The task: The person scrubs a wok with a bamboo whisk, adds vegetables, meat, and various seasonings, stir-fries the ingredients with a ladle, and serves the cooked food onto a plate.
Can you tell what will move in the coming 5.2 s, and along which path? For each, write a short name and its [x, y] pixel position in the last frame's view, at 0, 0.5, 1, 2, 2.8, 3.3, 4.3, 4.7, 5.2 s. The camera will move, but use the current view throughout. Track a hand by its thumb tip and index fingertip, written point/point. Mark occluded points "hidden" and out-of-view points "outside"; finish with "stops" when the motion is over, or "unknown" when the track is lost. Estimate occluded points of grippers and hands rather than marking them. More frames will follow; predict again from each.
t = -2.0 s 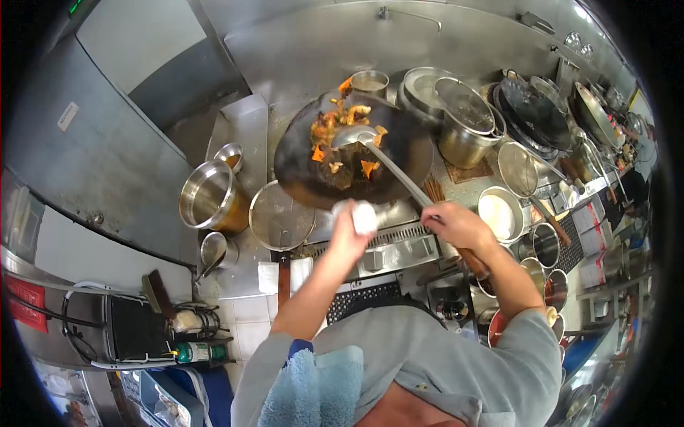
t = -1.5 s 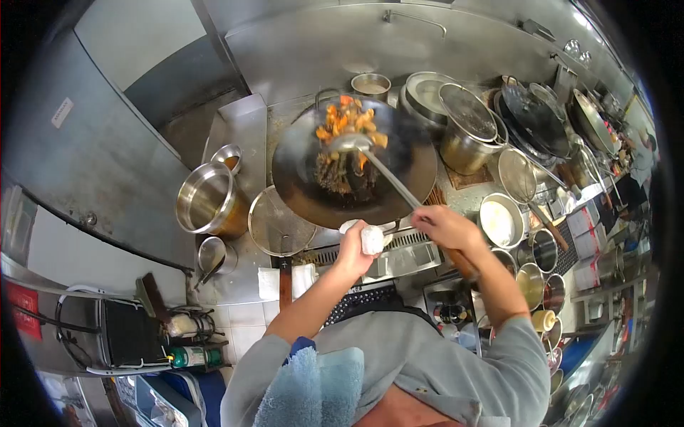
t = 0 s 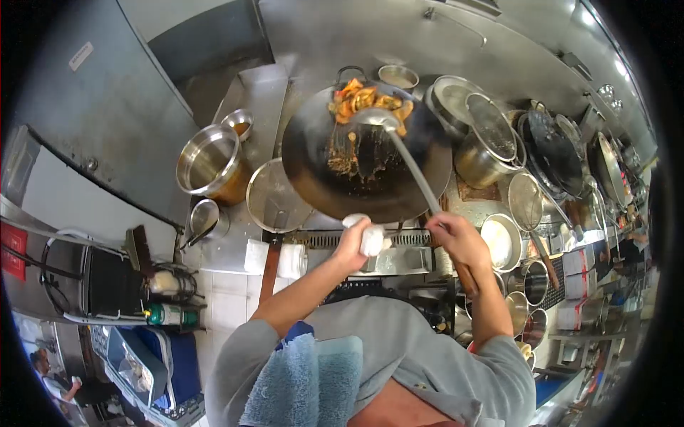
large black wok: [367, 153] [359, 129] [340, 125] [340, 125] [377, 126] [371, 138] [362, 141] [362, 152] [365, 145]
steel ladle with wooden handle: [421, 184] [421, 188] [262, 138] [244, 133] [427, 175] [439, 197] [415, 206] [405, 203] [403, 206]
folded white cloth: [370, 237] [350, 191] [254, 264] [259, 257] [353, 185] [368, 202] [352, 202] [354, 238] [349, 228]
stir-fried meat and vegetables: [366, 104] [357, 127] [358, 131] [358, 131] [358, 131] [353, 142] [365, 129] [371, 103] [370, 122]
left hand: [365, 209]/[370, 210] [339, 172]/[349, 181] [240, 251]/[265, 240] [247, 249]/[266, 239] [343, 168]/[354, 174] [361, 182]/[369, 182] [345, 187]/[352, 190] [352, 207]/[355, 209] [348, 205]/[353, 206]
right hand: [434, 229]/[432, 229] [429, 235]/[429, 226] [299, 156]/[302, 153] [293, 133]/[288, 125] [436, 216]/[434, 219] [454, 232]/[449, 232] [429, 249]/[424, 244] [410, 240]/[407, 231] [408, 246]/[414, 215]

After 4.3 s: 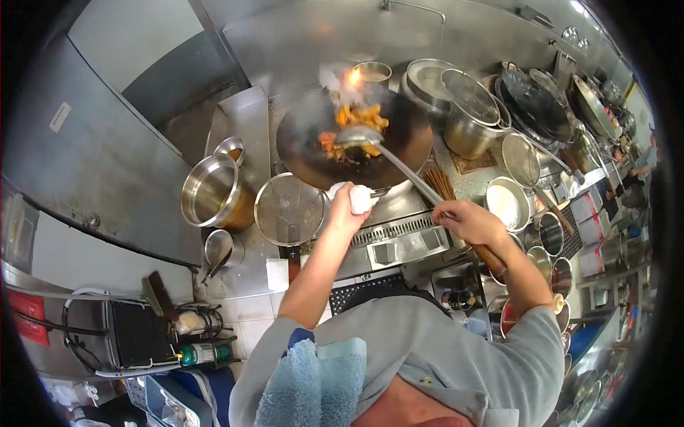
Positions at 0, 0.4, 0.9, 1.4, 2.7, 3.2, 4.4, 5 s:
large black wok: [355, 139] [357, 149] [358, 142] [353, 137] [397, 189] [440, 366] outside outside
steel ladle with wooden handle: [420, 186] [410, 185] [409, 188] [443, 180] [427, 293] outside outside outside
folded white cloth: [359, 199] [370, 232] [362, 224] [356, 221] [338, 263] [330, 374] [288, 413] [287, 411]
stir-fried meat and vegetables: [354, 128] [353, 102] [356, 120] [342, 140] [412, 174] [463, 383] outside outside
left hand: [349, 186]/[356, 187] [360, 203]/[363, 204] [356, 203]/[360, 202] [353, 205]/[356, 203] [347, 252]/[349, 253] [340, 374]/[346, 374] [296, 417]/[303, 417] [296, 413]/[299, 414]
right hand: [443, 222]/[437, 219] [423, 218]/[418, 211] [422, 223]/[421, 194] [445, 221]/[445, 194] [432, 325]/[432, 312] outside outside outside

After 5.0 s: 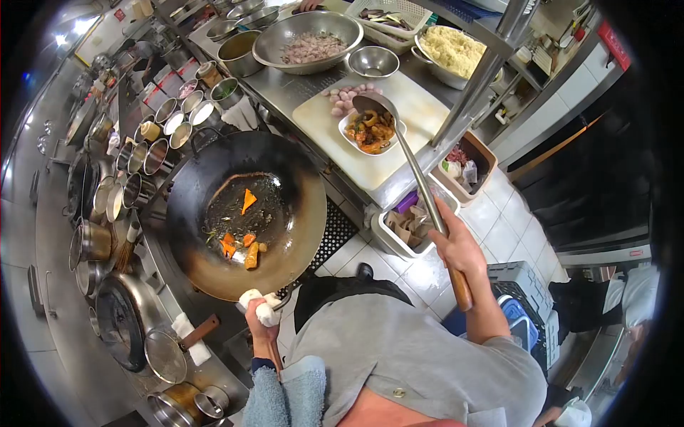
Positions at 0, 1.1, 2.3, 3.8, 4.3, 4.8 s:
large black wok: [247, 216] [247, 219] [230, 239] [240, 259] [241, 254] [251, 252]
steel ladle with wooden handle: [423, 188] [438, 179] [315, 243] [321, 243] [313, 251] [308, 287]
folded white cloth: [264, 310] [266, 313] [265, 323] [275, 333] [277, 318] [286, 304]
left hand: [261, 299]/[262, 296] [260, 301]/[264, 292] [260, 315]/[265, 312] [269, 323]/[271, 320] [272, 309]/[272, 307] [278, 293]/[279, 293]
right hand: [433, 235]/[437, 200] [446, 218]/[447, 188] [342, 272]/[332, 246] [342, 268]/[331, 238] [332, 273]/[325, 248] [330, 302]/[318, 282]

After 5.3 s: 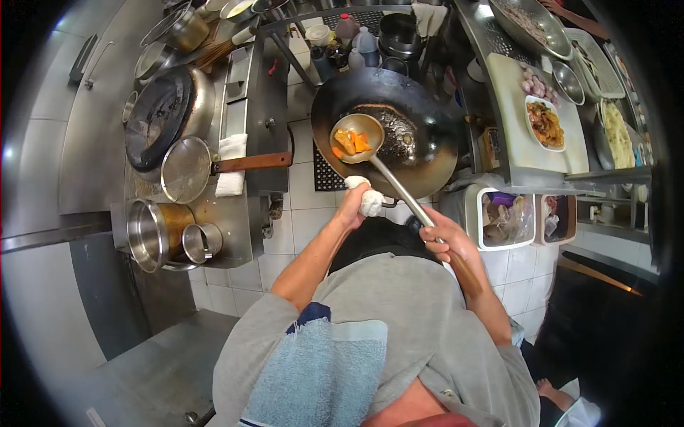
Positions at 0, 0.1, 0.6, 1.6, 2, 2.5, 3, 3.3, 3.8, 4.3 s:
large black wok: [386, 133] [386, 132] [385, 125] [386, 134] [384, 143] [389, 136] [435, 99] [464, 81] [463, 79] [450, 80]
steel ladle with wooden handle: [415, 208] [415, 206] [462, 185] [431, 188] [432, 196] [414, 192] [558, 223] [560, 207] [563, 202] [569, 206]
folded white cloth: [369, 199] [363, 202] [364, 211] [371, 208] [360, 208] [367, 197] [357, 185] [391, 167] [393, 164] [381, 167]
left hand: [369, 186]/[370, 188] [364, 188]/[367, 190] [366, 193]/[370, 194] [372, 195]/[374, 194] [362, 195]/[365, 195] [368, 184]/[371, 186] [364, 173]/[369, 170] [396, 151]/[401, 153] [400, 150]/[405, 149] [388, 150]/[392, 149]
right hand: [428, 231]/[417, 208] [430, 229]/[418, 207] [463, 216]/[467, 186] [437, 221]/[439, 193] [451, 223]/[440, 202] [441, 229]/[429, 203] [540, 264]/[554, 236] [540, 242]/[562, 222] [542, 236]/[564, 217] [546, 247]/[567, 225]

